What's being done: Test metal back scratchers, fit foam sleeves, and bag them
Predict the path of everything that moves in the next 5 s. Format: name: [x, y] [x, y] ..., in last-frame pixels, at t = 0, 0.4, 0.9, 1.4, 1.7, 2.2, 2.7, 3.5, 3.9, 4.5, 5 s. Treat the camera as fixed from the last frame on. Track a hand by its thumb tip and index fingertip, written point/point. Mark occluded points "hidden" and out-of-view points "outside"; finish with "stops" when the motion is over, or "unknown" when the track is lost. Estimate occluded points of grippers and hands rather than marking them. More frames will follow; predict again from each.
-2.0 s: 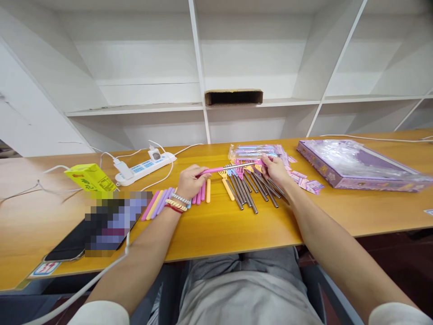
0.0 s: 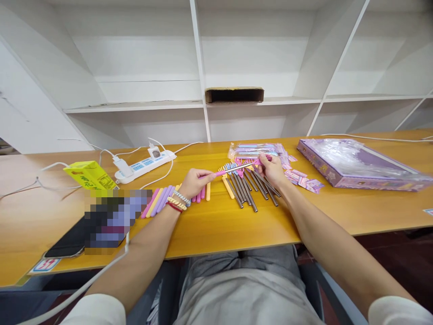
pink back scratcher with foam sleeve: [233, 170] [232, 171] [236, 171] [238, 172] [239, 168] [230, 179] [231, 180] [236, 174] [210, 151] [221, 162] [233, 166]
right hand: [260, 153]/[261, 164] [255, 155]/[256, 166] [254, 155]/[257, 167] [252, 155]/[256, 169] [254, 152]/[257, 165] [243, 182]/[240, 180] [242, 179]/[243, 182] [250, 165]/[248, 165] [261, 162]/[259, 164] [257, 170]/[257, 172] [263, 167]/[262, 170]

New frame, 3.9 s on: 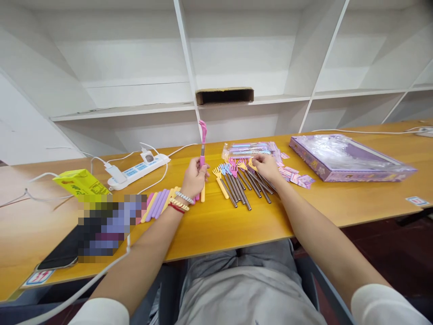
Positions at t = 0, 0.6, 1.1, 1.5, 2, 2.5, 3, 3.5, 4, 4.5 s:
pink back scratcher with foam sleeve: [202, 153] [214, 163] [226, 167] [230, 173] [231, 176] [232, 176] [228, 175] [228, 176] [240, 170] [246, 166]
left hand: [207, 166]/[206, 160] [217, 162]/[217, 163] [228, 172]/[230, 176] [228, 179]/[230, 183] [229, 182]/[228, 186] [229, 183]/[229, 184] [227, 181]/[225, 181] [228, 182]/[226, 183] [238, 181]/[236, 180] [235, 176]/[235, 181]
right hand: [253, 161]/[252, 163] [250, 169]/[250, 171] [256, 166]/[255, 169] [261, 162]/[258, 165] [259, 168]/[262, 170] [264, 160]/[263, 164] [247, 168]/[248, 172] [247, 169]/[245, 172] [234, 173]/[236, 178] [244, 155]/[245, 168]

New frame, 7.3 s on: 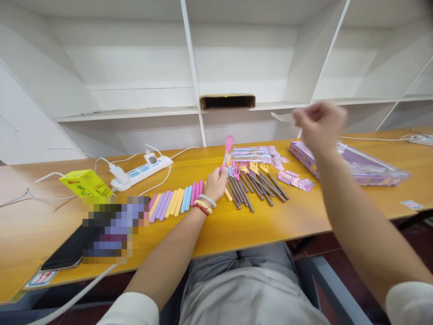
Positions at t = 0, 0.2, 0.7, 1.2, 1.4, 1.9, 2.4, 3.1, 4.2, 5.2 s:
pink back scratcher with foam sleeve: [225, 161] [214, 161] [221, 167] [225, 167] [227, 166] [232, 165] [241, 158] [239, 160] [236, 169] [234, 169]
clear plastic bag: [286, 117] [230, 138] [218, 158] [216, 168] [214, 168] [216, 170] [209, 164] [222, 164] [204, 161] [210, 163]
left hand: [227, 168]/[226, 178] [220, 162]/[221, 173] [222, 163]/[227, 175] [228, 167]/[234, 169] [231, 167]/[237, 167] [233, 169]/[239, 169] [220, 168]/[216, 163] [230, 171]/[214, 160] [210, 163]/[202, 164] [216, 160]/[218, 162]
right hand: [294, 115]/[297, 116] [237, 164]/[239, 164] [231, 189]/[234, 190] [227, 181]/[226, 182] [229, 179]/[227, 183] [233, 177]/[233, 181] [239, 167]/[243, 174] [234, 170]/[241, 176] [238, 171]/[248, 180] [237, 174]/[244, 181]

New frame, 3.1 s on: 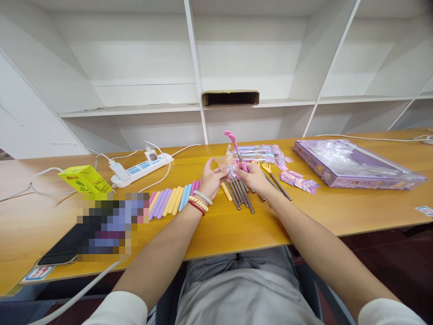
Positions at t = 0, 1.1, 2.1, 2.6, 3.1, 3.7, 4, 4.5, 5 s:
pink back scratcher with foam sleeve: [239, 158] [237, 167] [235, 168] [229, 164] [219, 165] [216, 164] stops
clear plastic bag: [222, 162] [204, 159] [209, 161] [209, 158] [199, 160] [203, 162] [206, 161] stops
left hand: [230, 170]/[214, 158] [210, 160]/[202, 161] [216, 158]/[218, 160] [228, 165]/[229, 168] [219, 161]/[219, 163] [216, 159]/[219, 163] [225, 165]/[228, 169] [217, 159]/[220, 165] [225, 164]/[229, 171]
right hand: [234, 169]/[242, 175] [239, 170]/[248, 180] [237, 172]/[245, 180] [235, 170]/[237, 163] [235, 171]/[235, 164] [237, 169]/[240, 165] [236, 171]/[240, 167] [233, 179]/[234, 169] [235, 183]/[236, 174]

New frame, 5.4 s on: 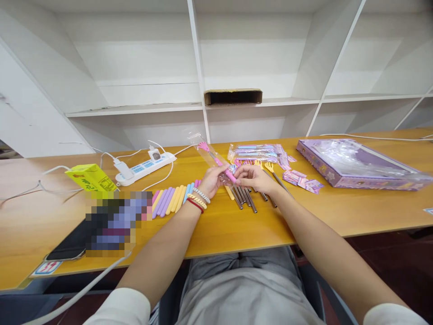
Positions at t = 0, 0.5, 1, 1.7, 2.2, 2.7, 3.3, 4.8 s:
pink back scratcher with foam sleeve: [218, 162] [218, 163] [216, 161] [221, 167] [226, 169] [225, 162] [231, 161] [255, 157]
clear plastic bag: [212, 156] [211, 153] [212, 156] [217, 164] [223, 168] [223, 159] [229, 159] [256, 156]
left hand: [229, 165]/[230, 173] [230, 166]/[232, 173] [236, 169]/[237, 178] [236, 168]/[239, 180] [239, 170]/[239, 181] [241, 175]/[238, 184] [243, 175]/[240, 185] [243, 193]/[246, 181]
right hand: [236, 183]/[235, 179] [233, 188]/[234, 183] [234, 180]/[239, 180] [235, 178]/[234, 178] [236, 178]/[232, 172] [237, 182]/[232, 169] [237, 185]/[233, 162] [251, 157]/[254, 164]

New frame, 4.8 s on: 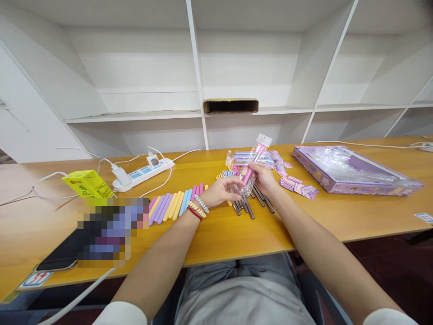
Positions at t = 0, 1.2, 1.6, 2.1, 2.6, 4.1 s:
pink back scratcher with foam sleeve: [253, 163] [239, 157] [238, 158] [239, 159] [243, 155] [241, 161]
clear plastic bag: [254, 162] [240, 153] [239, 151] [239, 152] [245, 147] [242, 156]
left hand: [241, 199]/[244, 187] [242, 188]/[239, 181] [242, 190]/[237, 183] [244, 192]/[237, 184] [238, 182]/[237, 184] [239, 183]/[237, 182]
right hand: [249, 164]/[252, 171] [236, 184]/[236, 178] [238, 187]/[236, 179] [237, 187]/[236, 179] [238, 183]/[239, 177] [237, 188]/[235, 180]

